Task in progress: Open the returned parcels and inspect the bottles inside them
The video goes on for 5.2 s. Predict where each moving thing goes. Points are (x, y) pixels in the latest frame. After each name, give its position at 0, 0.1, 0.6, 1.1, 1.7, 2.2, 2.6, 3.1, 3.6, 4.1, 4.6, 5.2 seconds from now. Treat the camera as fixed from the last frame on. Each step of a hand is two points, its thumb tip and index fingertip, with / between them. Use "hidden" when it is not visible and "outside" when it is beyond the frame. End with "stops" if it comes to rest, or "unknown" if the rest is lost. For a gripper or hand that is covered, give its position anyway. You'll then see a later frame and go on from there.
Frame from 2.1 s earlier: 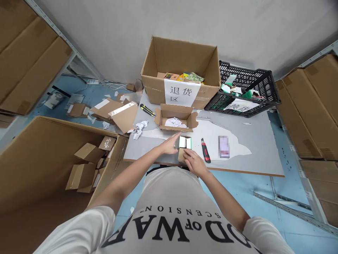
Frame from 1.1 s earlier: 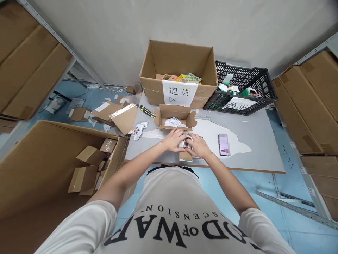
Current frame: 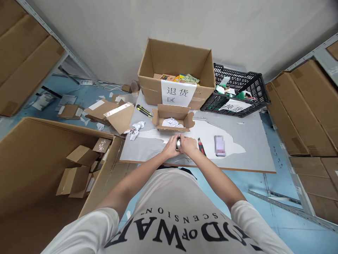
green and white product box: (180, 147) (179, 146) (180, 147) (183, 149) (186, 143) (186, 143) (186, 143) (186, 143) (186, 143) (186, 143) (186, 143) (185, 150)
cream bottle with steel lid: (179, 143) (179, 143) (182, 142) (193, 131) (197, 132) (200, 138) (198, 139) (200, 139) (199, 139) (197, 133) (196, 134) (201, 129)
left hand: (183, 152)/(180, 134) (183, 152)/(179, 134) (183, 153)/(179, 134) (184, 155)/(177, 131) (186, 144)/(191, 139) (189, 144)/(203, 146) (191, 150)/(198, 143) (196, 149)/(193, 140) (189, 147)/(199, 147) (197, 150)/(188, 139) (195, 151)/(185, 140) (184, 154)/(180, 137)
right hand: (180, 147)/(181, 138) (178, 147)/(181, 137) (183, 146)/(185, 135) (200, 131)/(200, 118) (215, 110)/(206, 108) (218, 112)/(198, 113) (212, 117)/(201, 114) (209, 123)/(208, 115) (215, 121)/(202, 115) (208, 132)/(210, 126) (209, 122)/(219, 112) (218, 126)/(229, 115)

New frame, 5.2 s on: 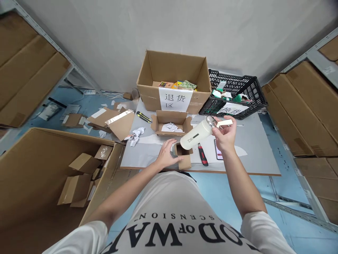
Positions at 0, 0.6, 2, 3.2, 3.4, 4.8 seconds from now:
green and white product box: (183, 155) (181, 155) (179, 153) (181, 151) (181, 152) (181, 148)
cream bottle with steel lid: (198, 133) (188, 144) (179, 148) hidden hidden hidden
left hand: (182, 159)/(178, 142) (180, 159)/(178, 143) (179, 155)/(176, 142) (180, 158)/(183, 149) (174, 163)/(182, 152) (178, 148)/(177, 140)
right hand: (212, 130)/(224, 119) (196, 150)/(208, 138) (180, 150)/(182, 150) (184, 152)/(181, 146) (186, 154)/(179, 148) (181, 155)/(179, 143)

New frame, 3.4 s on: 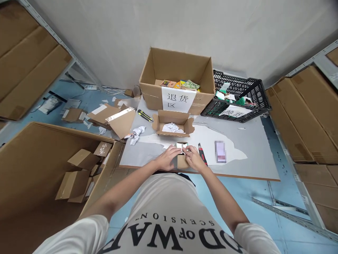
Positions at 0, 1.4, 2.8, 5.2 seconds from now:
green and white product box: (182, 154) (182, 150) (269, 82) (245, 98)
open cardboard mailer box with paper stuffing: (173, 124) (173, 124) (173, 124) (113, 108)
left hand: (175, 164)/(183, 154) (179, 149)/(178, 141) (171, 144)/(171, 142) (60, 112)/(85, 111)
right hand: (187, 156)/(180, 149) (181, 156)/(181, 145) (275, 85)/(293, 78) (120, 118)/(122, 108)

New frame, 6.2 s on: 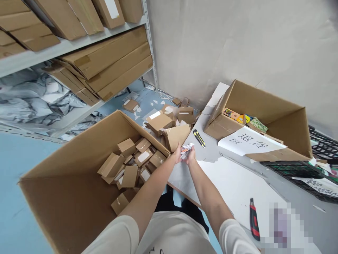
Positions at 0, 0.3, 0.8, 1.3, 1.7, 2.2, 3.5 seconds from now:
crumpled white paper wad: (185, 152) (177, 128) (187, 128) stops
right hand: (193, 144)/(185, 145) (198, 133)/(194, 128) (198, 137)/(195, 133) (241, 191)/(243, 184) (280, 235)/(287, 235) (280, 226)/(290, 227) (141, 156)/(142, 147)

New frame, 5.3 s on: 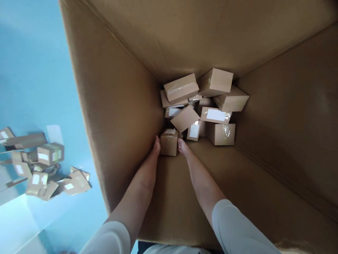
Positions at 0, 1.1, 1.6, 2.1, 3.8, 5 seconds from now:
sealed cardboard parcel with white label: (169, 143) (192, 145) hidden hidden hidden outside
left hand: (156, 135)/(167, 137) (171, 144)/(181, 145) outside/(256, 247) unknown

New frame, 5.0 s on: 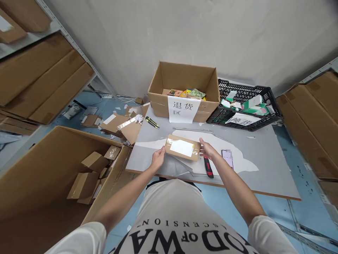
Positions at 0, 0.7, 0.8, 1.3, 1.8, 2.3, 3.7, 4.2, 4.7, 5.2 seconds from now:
left hand: (165, 149)/(168, 150) (168, 155)/(167, 151) (170, 153)/(167, 148) (174, 143)/(168, 141) (166, 149)/(167, 146) (168, 157)/(169, 152) (167, 161)/(167, 154) (169, 161)/(169, 154) (168, 152)/(168, 147) (169, 151)/(168, 144)
right hand: (199, 139)/(196, 143) (196, 151)/(199, 147) (196, 151)/(199, 146) (197, 150)/(198, 146) (200, 156)/(198, 152) (195, 159)/(193, 158) unknown

